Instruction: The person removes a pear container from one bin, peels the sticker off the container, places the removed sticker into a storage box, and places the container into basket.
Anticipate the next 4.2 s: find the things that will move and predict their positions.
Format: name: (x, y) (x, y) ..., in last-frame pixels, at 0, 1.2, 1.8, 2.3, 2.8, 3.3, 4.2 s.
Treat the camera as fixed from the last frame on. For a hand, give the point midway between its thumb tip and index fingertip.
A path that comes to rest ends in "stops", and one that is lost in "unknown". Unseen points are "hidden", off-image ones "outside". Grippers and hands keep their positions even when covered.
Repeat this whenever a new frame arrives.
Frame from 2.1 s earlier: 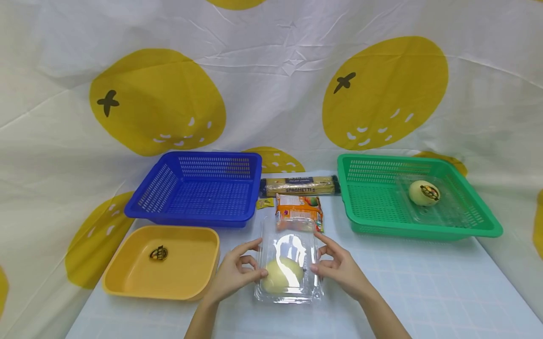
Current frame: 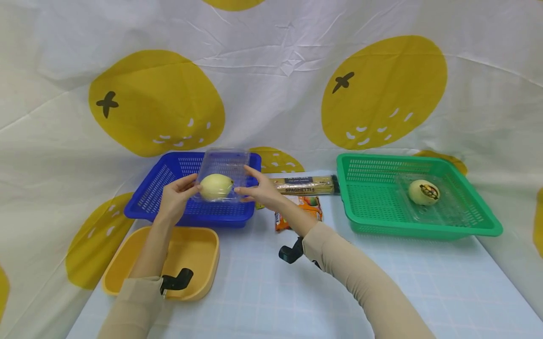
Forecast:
clear plastic container with pear: (222, 176) (208, 186) (209, 189) (206, 190) (201, 190) (199, 192) (195, 187)
left hand: (195, 181) (183, 189) (183, 189) (182, 183) (179, 180) (188, 178) (227, 178)
right hand: (237, 178) (219, 187) (218, 192) (216, 192) (210, 194) (220, 185) (363, 175)

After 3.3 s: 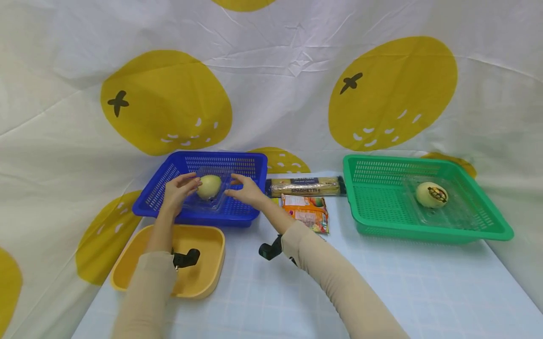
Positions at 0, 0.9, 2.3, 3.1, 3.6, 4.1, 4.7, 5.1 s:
clear plastic container with pear: (206, 191) (202, 186) (182, 187) (187, 190) stops
clear plastic container with pear: (435, 201) (435, 201) (435, 201) (426, 199) (421, 198) (409, 197) (396, 196) (394, 197)
black and gold sticker: (438, 194) (438, 194) (438, 194) (428, 191) (422, 190) (410, 191) (397, 191) (395, 191)
left hand: (195, 177) (233, 177) (209, 174) (269, 169) (317, 179) (351, 185) (384, 193) (392, 195)
right hand: (226, 184) (370, 176) (471, 188) unknown

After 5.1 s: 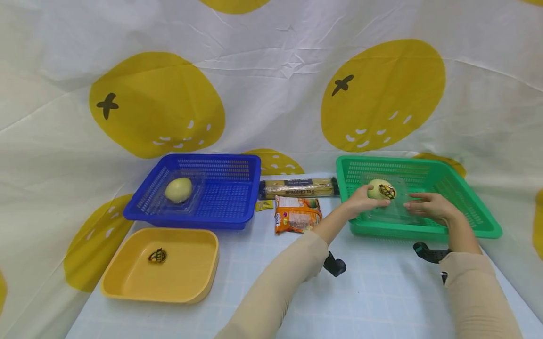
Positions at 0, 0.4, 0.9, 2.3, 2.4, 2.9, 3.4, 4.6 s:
clear plastic container with pear: (387, 197) (386, 197) (389, 194) (382, 186) (378, 188) (355, 203) (334, 220) (296, 260)
black and gold sticker: (388, 191) (387, 193) (391, 187) (383, 176) (379, 179) (355, 194) (333, 209) (295, 250)
left hand: (384, 195) (386, 198) (379, 195) (360, 192) (355, 195) (329, 214) (305, 232) (269, 273)
right hand: (409, 201) (408, 201) (414, 195) (414, 186) (409, 188) (384, 203) (361, 221) (319, 261)

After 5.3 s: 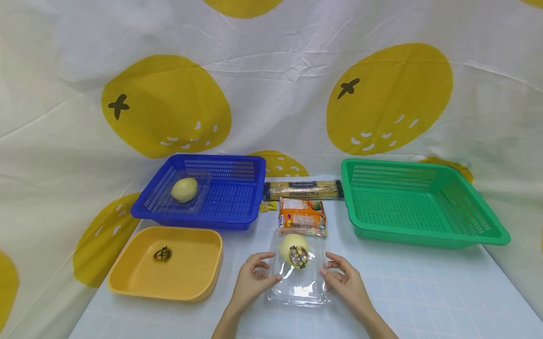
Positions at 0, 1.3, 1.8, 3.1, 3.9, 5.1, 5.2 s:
left hand: (277, 268) (303, 249) (304, 255) (298, 252) stops

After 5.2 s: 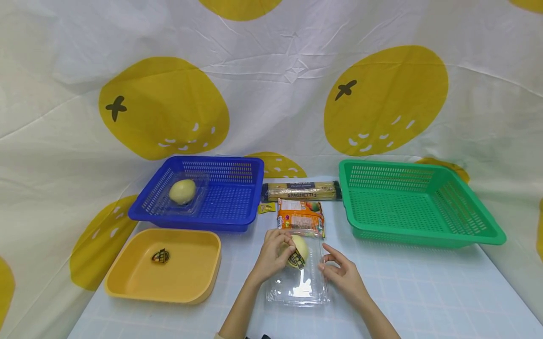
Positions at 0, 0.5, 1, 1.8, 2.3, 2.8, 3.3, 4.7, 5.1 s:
black and gold sticker: (296, 258) (295, 259) (294, 259) (292, 259) (292, 259) (291, 259) (291, 258) (257, 251) (204, 247)
left hand: (293, 251) (292, 252) (292, 252) (290, 251) (290, 251) (289, 250) (290, 250) (246, 248) (192, 247)

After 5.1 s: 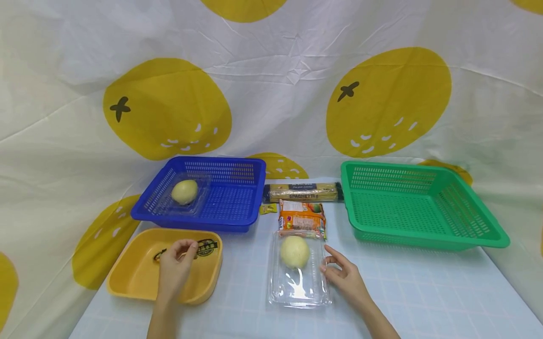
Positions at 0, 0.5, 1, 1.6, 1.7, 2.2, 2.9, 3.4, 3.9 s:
black and gold sticker: (205, 247) (191, 266) stops
left hand: (194, 247) (180, 266) (186, 269) (183, 251) (184, 248) (218, 242) (271, 254) (277, 262) (274, 265)

